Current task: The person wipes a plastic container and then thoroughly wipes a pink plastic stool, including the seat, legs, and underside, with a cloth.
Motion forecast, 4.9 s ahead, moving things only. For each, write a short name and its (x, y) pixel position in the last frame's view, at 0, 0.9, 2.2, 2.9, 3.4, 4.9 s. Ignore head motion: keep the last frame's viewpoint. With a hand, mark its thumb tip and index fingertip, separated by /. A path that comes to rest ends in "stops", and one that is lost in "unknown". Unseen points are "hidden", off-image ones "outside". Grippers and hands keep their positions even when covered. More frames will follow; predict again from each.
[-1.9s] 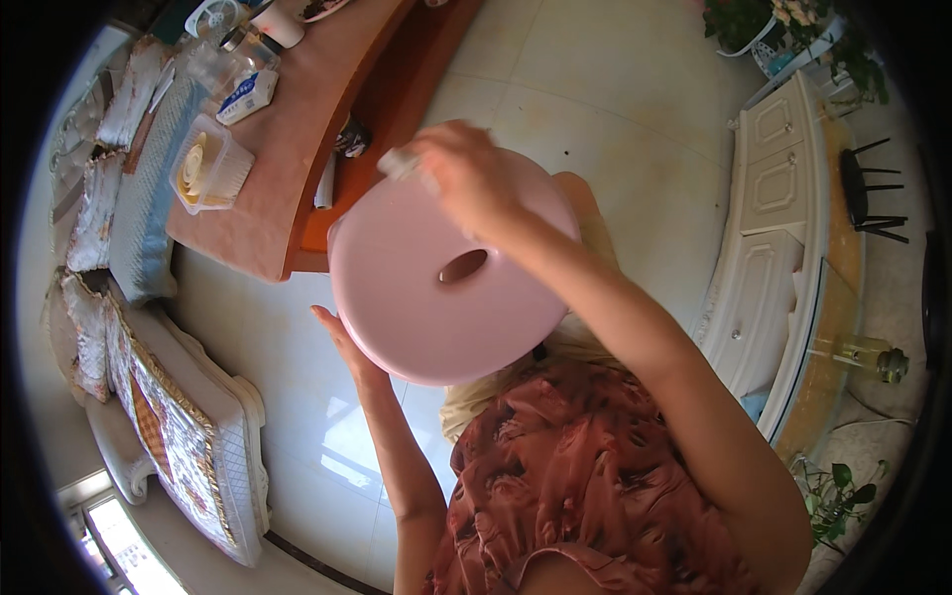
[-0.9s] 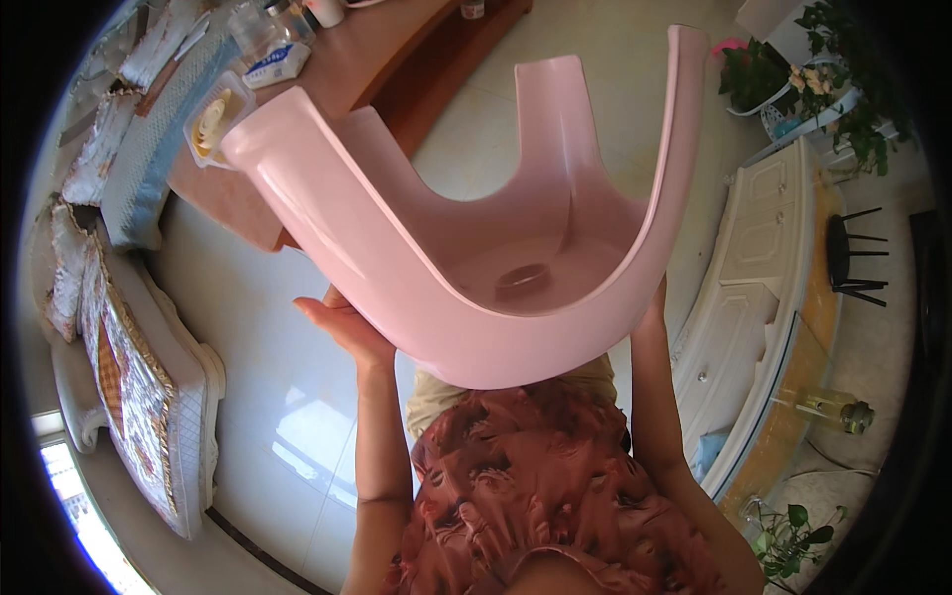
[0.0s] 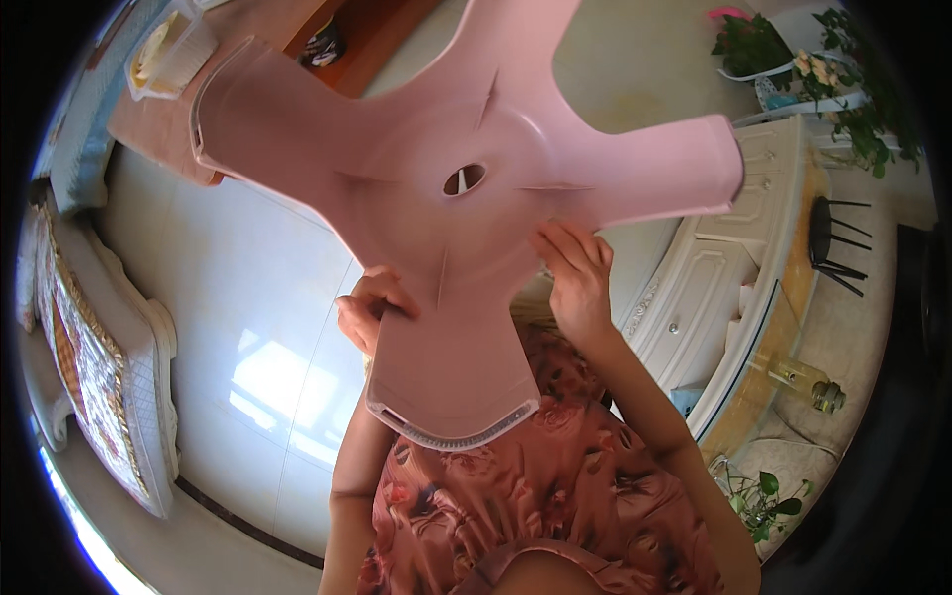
pink plastic stool: (464, 201) (459, 194) (459, 174) (440, 187) (440, 190) (463, 175)
gray cleaning cloth: (547, 268) (510, 287) (286, 150) (395, 252) (384, 287) (416, 309)
left hand: (333, 300)/(404, 313) (200, 241)/(226, 195) (172, 122)/(256, 59) (178, 117)/(261, 53) (233, 114)/(268, 63) (384, 431)/(281, 241)
right hand: (553, 263)/(537, 238) (525, 281)/(500, 277) (302, 155)/(292, 136) (402, 239)/(388, 234) (401, 283)/(384, 272) (445, 338)/(414, 309)

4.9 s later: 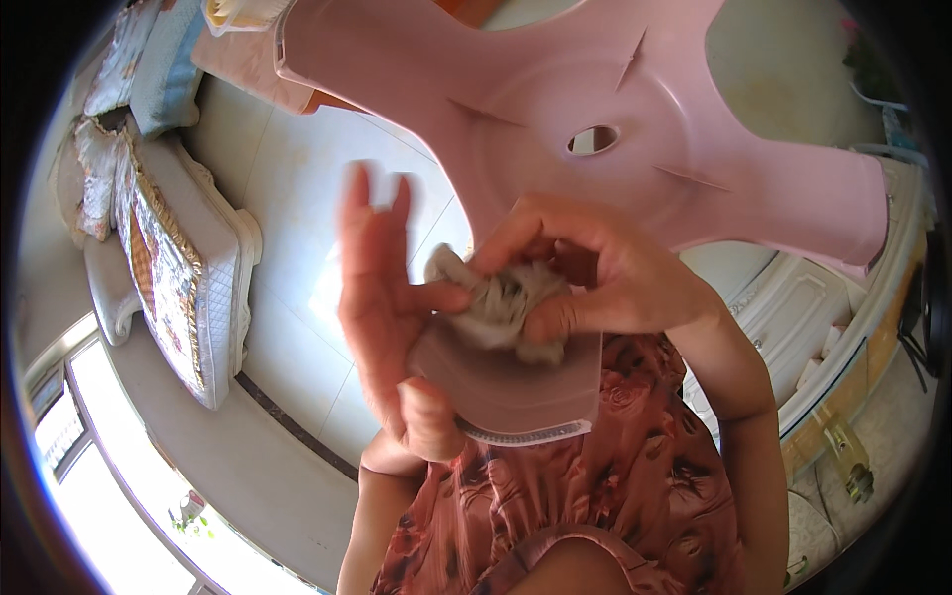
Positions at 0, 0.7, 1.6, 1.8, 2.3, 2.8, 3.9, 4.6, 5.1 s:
pink plastic stool: (580, 161) (587, 167) (573, 143) (598, 154) (551, 148) (590, 137) (588, 157) (596, 134) (588, 108)
gray cleaning cloth: (501, 302) (588, 409) (524, 208) (527, 136) (511, 50) outside (513, 95) outside outside
left hand: (431, 454)/(353, 210) (379, 441)/(442, 367) (357, 379)/(460, 341) (368, 373)/(475, 334) (405, 414)/(487, 367) (546, 146)/(553, 117) (544, 172)/(548, 152) (352, 236)/(465, 250) (298, 128)/(390, 157)
right hand: (526, 339)/(498, 303) (616, 387)/(580, 396) (554, 203)/(535, 199) (531, 100)/(505, 61) (544, 57)/(520, 54) outside (552, 81)/(515, 43) (711, 12)/outside outside

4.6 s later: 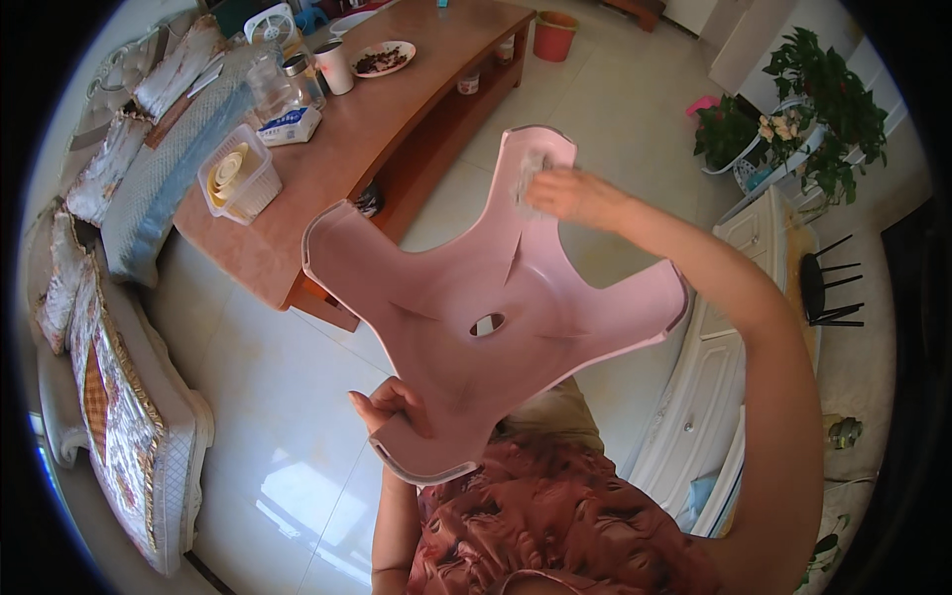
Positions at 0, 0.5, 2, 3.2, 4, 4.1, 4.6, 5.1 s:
pink plastic stool: (486, 315) (478, 300) (468, 304) (480, 307) (487, 308) (485, 309) (487, 306) (495, 309)
gray cleaning cloth: (531, 183) (547, 140) (503, 203) (569, 248) (570, 292) (564, 321) (571, 260) (645, 383)
left hand: (341, 397)/(417, 406) (301, 318)/(362, 346) (547, 390)/(530, 376) (556, 404)/(530, 385) (563, 404)/(531, 387) (561, 405)/(528, 390) (556, 405)/(522, 390) (559, 408)/(521, 398)
right hand: (551, 203)/(533, 198) (569, 165)/(554, 152) (526, 209)/(511, 199) (587, 259)/(567, 243) (578, 273)/(566, 274) (582, 299)/(572, 303) (587, 276)/(576, 277) (657, 355)/(647, 383)

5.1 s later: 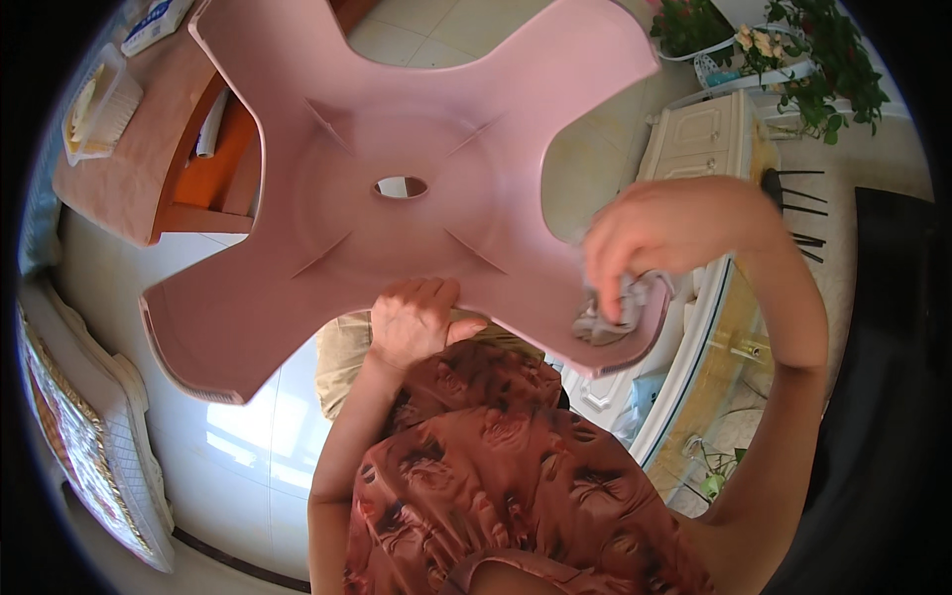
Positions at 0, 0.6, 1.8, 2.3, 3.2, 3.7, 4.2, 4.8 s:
pink plastic stool: (402, 189) (412, 186) (429, 198) (443, 196) (437, 176) (430, 183) (413, 179) (420, 184)
gray cleaning cloth: (616, 308) (549, 342) (487, 332) (502, 281) (632, 128) (567, 49) (463, 80) (454, 106)
left hand: (492, 320)/(443, 305) (459, 289)/(429, 292) (418, 275)/(424, 272) (430, 262)/(433, 266) (451, 246)/(441, 258) (441, 254)/(432, 261) (432, 261)/(429, 272) (426, 268)/(425, 275)
right hand: (633, 271)/(619, 308) (563, 354)/(536, 363) (519, 334)/(493, 338) (525, 274)/(510, 272) (600, 177)/(596, 146) (596, 84)/(585, 55) (468, 89)/(455, 61) (441, 134)/(416, 127)

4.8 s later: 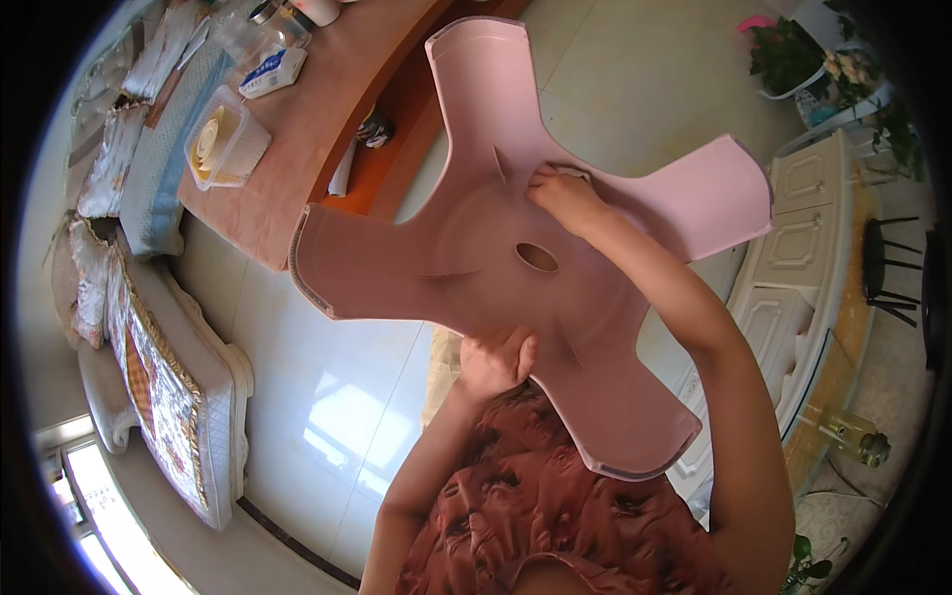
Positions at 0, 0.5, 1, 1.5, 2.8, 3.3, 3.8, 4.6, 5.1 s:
pink plastic stool: (528, 256) (520, 261) (518, 247) (521, 261) (520, 271) (507, 264) (515, 265) (519, 257) (526, 264)
gray cleaning cloth: (562, 174) (445, 174) (385, 237) (422, 311) (463, 200) (443, 235) (508, 254) (508, 190) (546, 196)
left hand: (528, 332)/(529, 337) (533, 340)/(530, 347) (537, 351)/(532, 355) (537, 362)/(528, 363) (521, 341)/(512, 350) (522, 348)/(518, 354) (516, 340)/(510, 350) (516, 341)/(514, 348) (514, 335)/(508, 341)
right hand: (552, 201)/(528, 194) (461, 171)/(447, 153) (393, 265)/(374, 252) (438, 325)/(412, 320) (493, 230)/(469, 195) (456, 249)/(445, 235) (519, 255)/(507, 248) (534, 203)/(515, 187) (564, 208)/(553, 192)

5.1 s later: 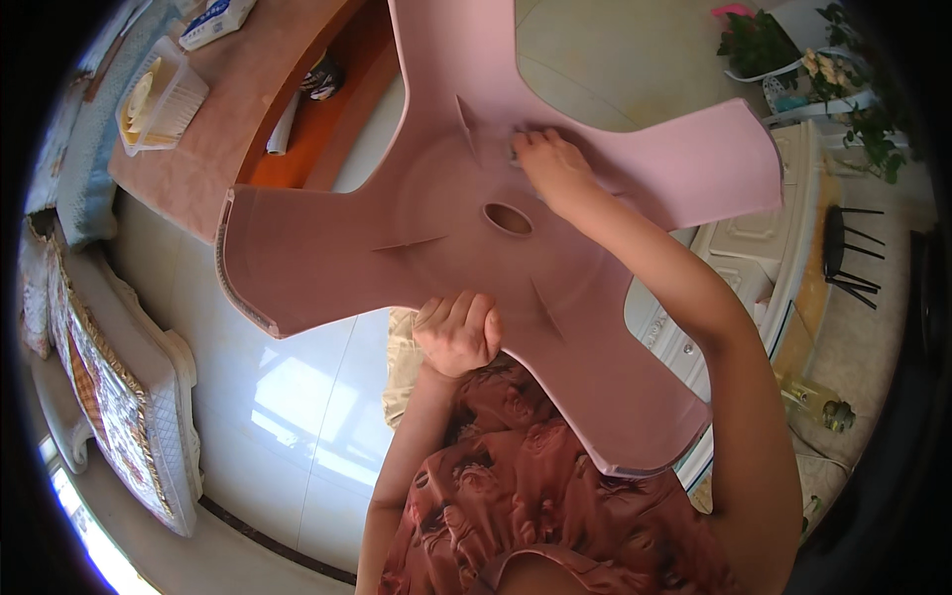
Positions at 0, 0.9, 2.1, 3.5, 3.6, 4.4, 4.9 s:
gray cleaning cloth: (519, 149) (495, 171) (487, 261) (469, 261) (437, 270) (570, 221) (582, 207)
left hand: (493, 300)/(484, 307) (495, 300)/(489, 305) (500, 306)/(494, 310) (477, 332)/(469, 298) (482, 325)/(470, 294) (493, 301)/(491, 293) (506, 295)/(497, 300)
right hand: (539, 163)/(528, 145) (524, 197)/(499, 187) (512, 261)/(487, 263) (488, 272)/(463, 270) (471, 285)/(448, 282) (563, 262)/(552, 259) (599, 252)/(597, 252)

